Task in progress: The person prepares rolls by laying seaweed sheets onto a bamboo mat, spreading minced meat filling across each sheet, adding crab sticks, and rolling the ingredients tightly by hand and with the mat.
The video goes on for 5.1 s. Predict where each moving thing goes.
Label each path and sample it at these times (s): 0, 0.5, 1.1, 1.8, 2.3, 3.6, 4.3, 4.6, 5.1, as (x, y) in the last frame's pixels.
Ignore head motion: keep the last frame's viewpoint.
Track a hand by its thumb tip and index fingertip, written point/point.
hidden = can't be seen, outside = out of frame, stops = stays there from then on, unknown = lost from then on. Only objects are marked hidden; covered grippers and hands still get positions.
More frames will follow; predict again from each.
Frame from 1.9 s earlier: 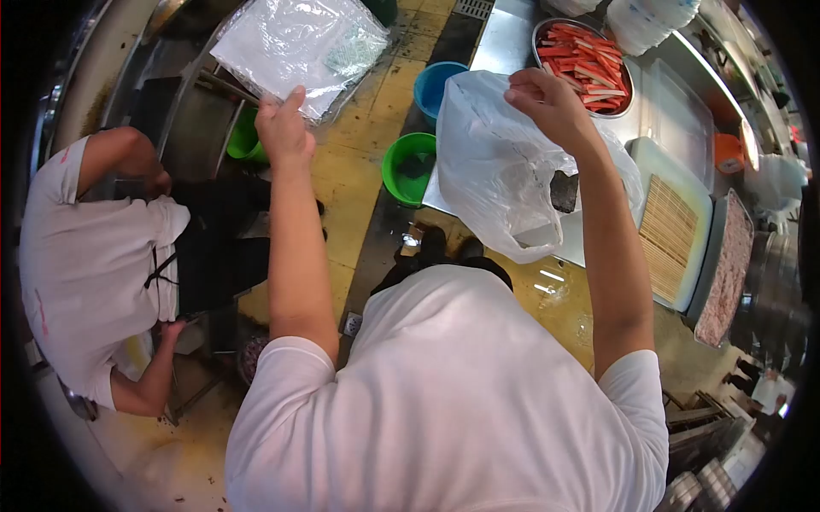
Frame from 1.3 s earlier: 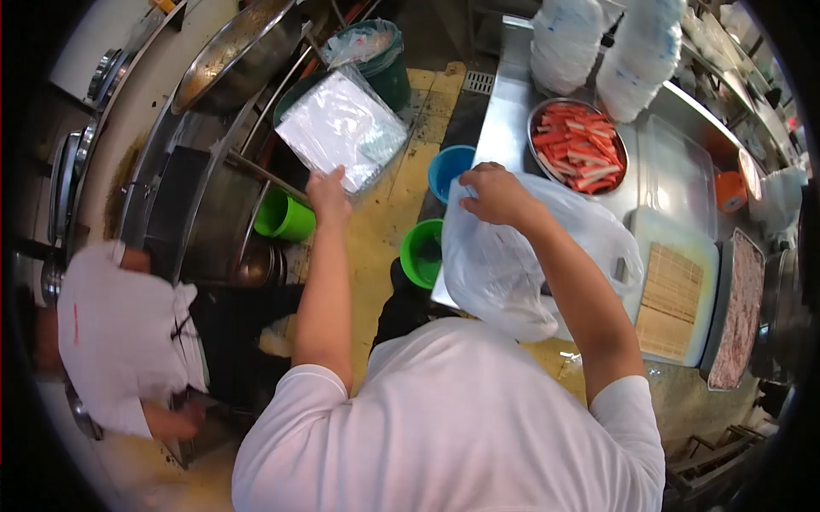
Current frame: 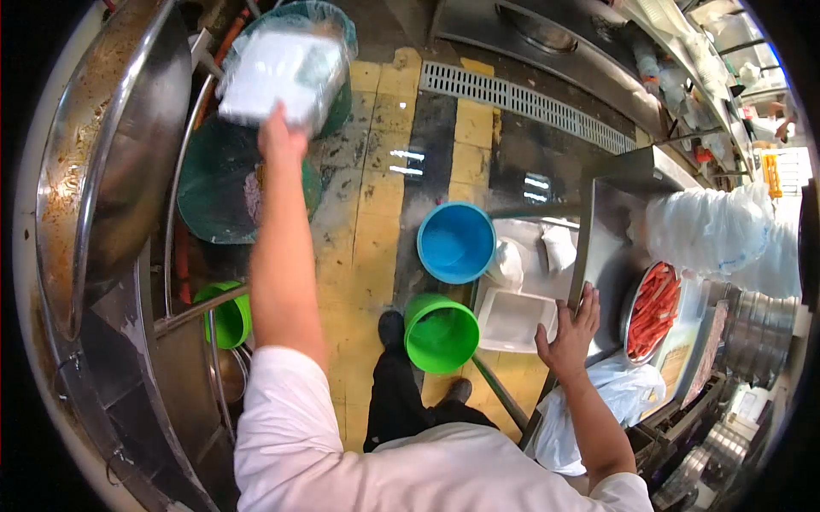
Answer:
clear plastic wrapper with white insert: (282, 79) (302, 54) stops
white cutting board: (684, 346) (684, 346) (684, 346) (684, 346) (684, 346) (684, 346) (664, 369) (661, 366) (659, 363)
bamboo rolling mat: (674, 365) (674, 365) (674, 365) (674, 365) (674, 365) (674, 365) (663, 381) stops
left hand: (280, 100)/(280, 101) (405, 254)/(400, 264) (423, 434)/(422, 427) (473, 497)/(468, 490) (523, 485)/(517, 477) (577, 496)/(570, 494) (637, 417)/(637, 404) stops
right hand: (546, 327)/(563, 302) (543, 330)/(562, 303) (588, 508)/(587, 501) outside outside/(550, 510) (638, 475)/(632, 470) (676, 410)/(681, 400) (682, 391)/(687, 381) (695, 321)/(694, 316)

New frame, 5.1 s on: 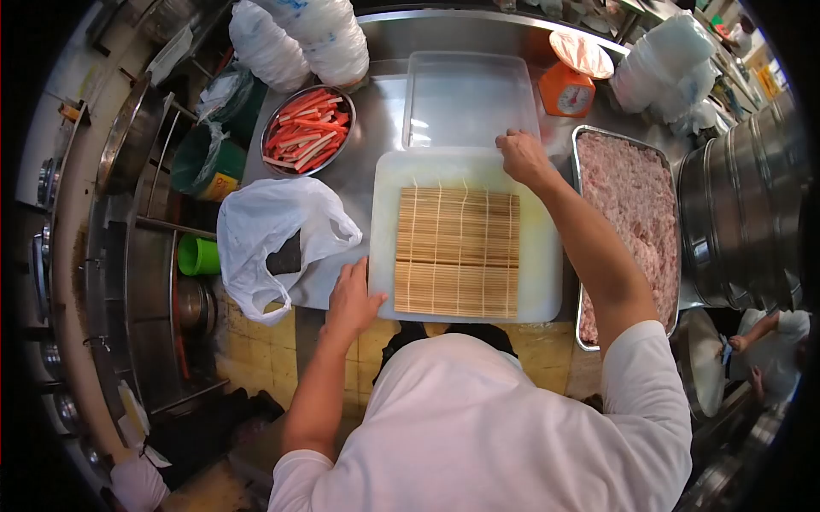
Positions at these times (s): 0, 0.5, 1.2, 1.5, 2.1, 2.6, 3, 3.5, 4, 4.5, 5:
clear shallow plastic tray: (470, 101) (444, 131) (474, 102) (468, 103) (468, 103) (468, 103) (468, 103) (468, 103) (468, 101) (447, 120) (466, 102)
left hand: (383, 299)/(369, 266) (420, 173)/(417, 171) (421, 110)/(411, 96) (207, 148)/(206, 55) outside unknown
right hand: (508, 151)/(502, 146) (436, 187)/(436, 175) (573, 237)/(574, 225) (742, 258)/(747, 211) unknown

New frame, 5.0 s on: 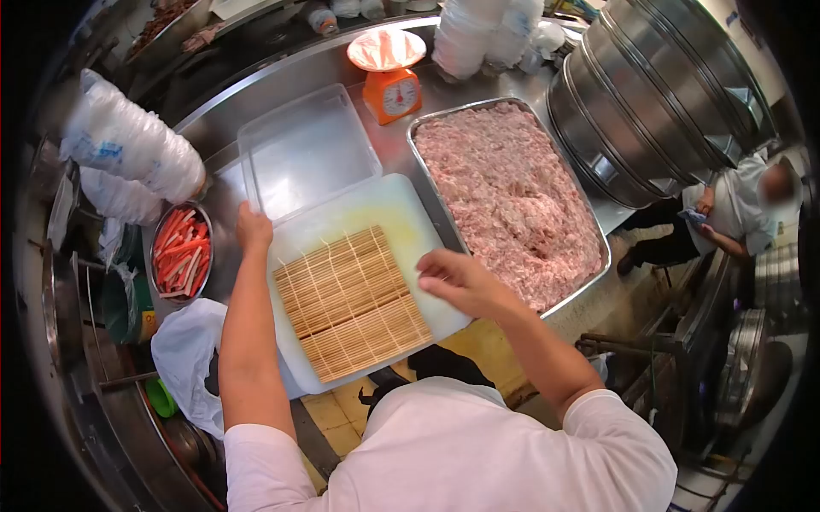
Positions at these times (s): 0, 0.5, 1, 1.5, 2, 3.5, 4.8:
white plastic bag: (190, 358) (190, 358) (190, 358) (190, 358) (190, 358) (202, 364) (206, 361)
orange kitchen scale: (392, 87) (392, 87) (392, 87) (392, 87) (402, 85) (408, 82) (408, 82)
left hand: (256, 212)/(245, 203) (438, 207)/(438, 213) (449, 210)/(442, 216) (266, 233)/(261, 235) (262, 236)/(252, 240) (209, 393)/(199, 391) (143, 451)/(135, 421)
right hand: (421, 283)/(418, 272) (594, 186)/(592, 189) (585, 193)/(582, 197) (475, 117)/(486, 92) (379, 86)/(426, 69) (244, 389)/(238, 382) (184, 383)/(179, 384)

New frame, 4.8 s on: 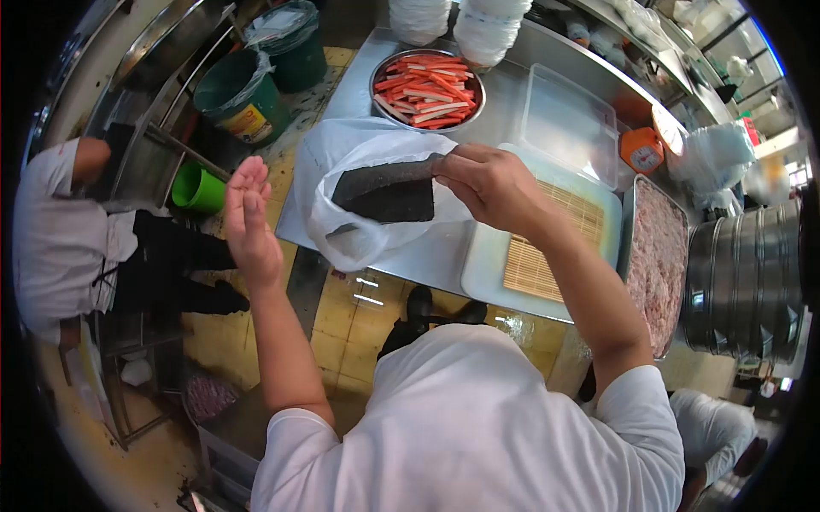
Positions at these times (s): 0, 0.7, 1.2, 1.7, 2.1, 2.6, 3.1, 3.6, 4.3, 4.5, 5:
dark seaweed sheet: (388, 177) (539, 229) (555, 249) stops
left hand: (248, 195)/(249, 160) (496, 223)/(495, 215) (530, 246)/(520, 225) (519, 235)/(508, 223) (588, 276)/(590, 270) (623, 300)/(619, 297) stops
right hand: (450, 181)/(447, 176) (584, 251)/(584, 240) (585, 278)/(600, 265) (630, 306)/(637, 291) (658, 342)/(663, 330) (638, 332)/(644, 323) (640, 323)/(640, 326) (619, 314)/(616, 315) (629, 315)/(625, 324) (623, 316)/(620, 320) (620, 322)/(623, 322)

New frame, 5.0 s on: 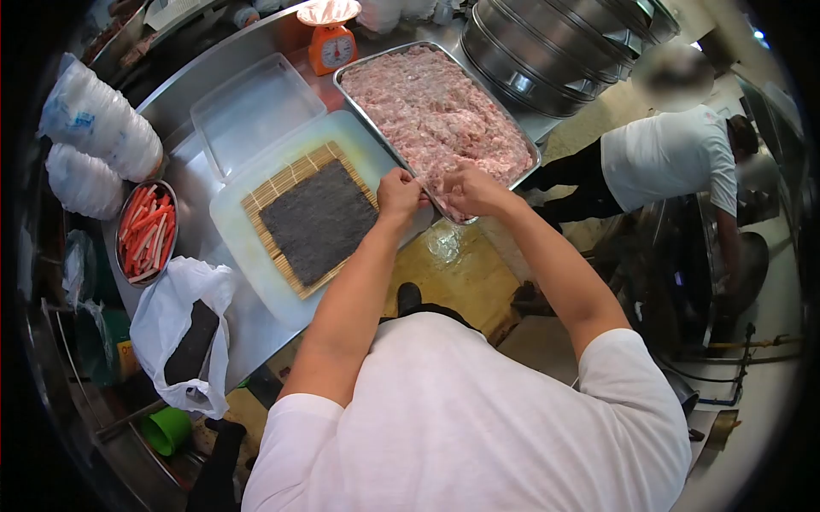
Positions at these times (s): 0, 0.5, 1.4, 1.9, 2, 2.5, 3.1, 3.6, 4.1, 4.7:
handful of minced meat: (451, 187) (445, 189) (384, 8) (324, 13) (325, 16) (331, 19) (332, 16) (337, 11) (337, 11) (328, 18)
left hand: (421, 178)/(416, 181) (422, 181)/(415, 184) (242, 253)/(243, 260) (250, 256)/(248, 263) stops
right hand: (441, 196)/(449, 190) (435, 197)/(448, 197) (382, 6)/(379, 1) (324, 14)/(330, 0) (326, 15)/(330, 4) (330, 9)/outside (343, 10)/(343, 6) outside (406, 58)/(416, 55) (323, 17)/(326, 15)

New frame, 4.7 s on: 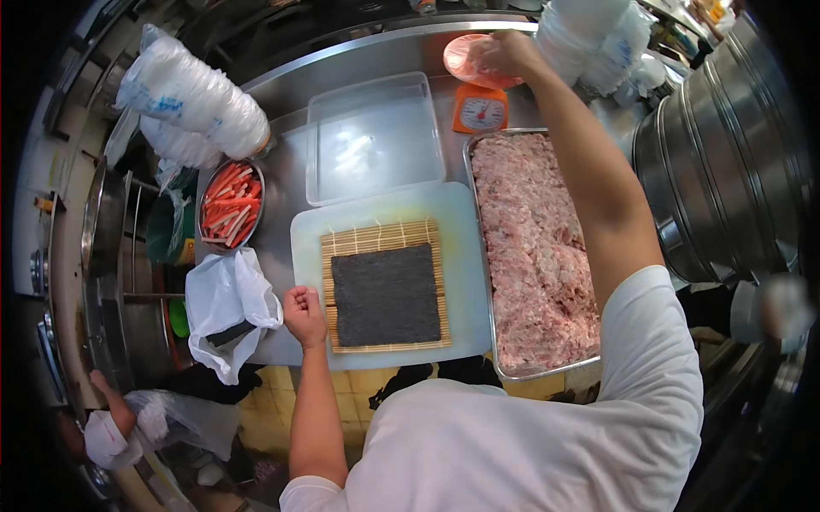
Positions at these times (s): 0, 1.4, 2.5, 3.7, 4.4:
handful of minced meat: (486, 56) (367, 318) (381, 314) stops
left hand: (309, 288)/(305, 290) (370, 320)/(362, 298) (376, 333)/(361, 295) (365, 334)/(352, 290) (346, 314)/(348, 308)
right hand: (480, 54)/(486, 50) (377, 316)/(378, 310) (410, 314)/(399, 296) (359, 353)/(373, 315) (354, 351)/(358, 317)

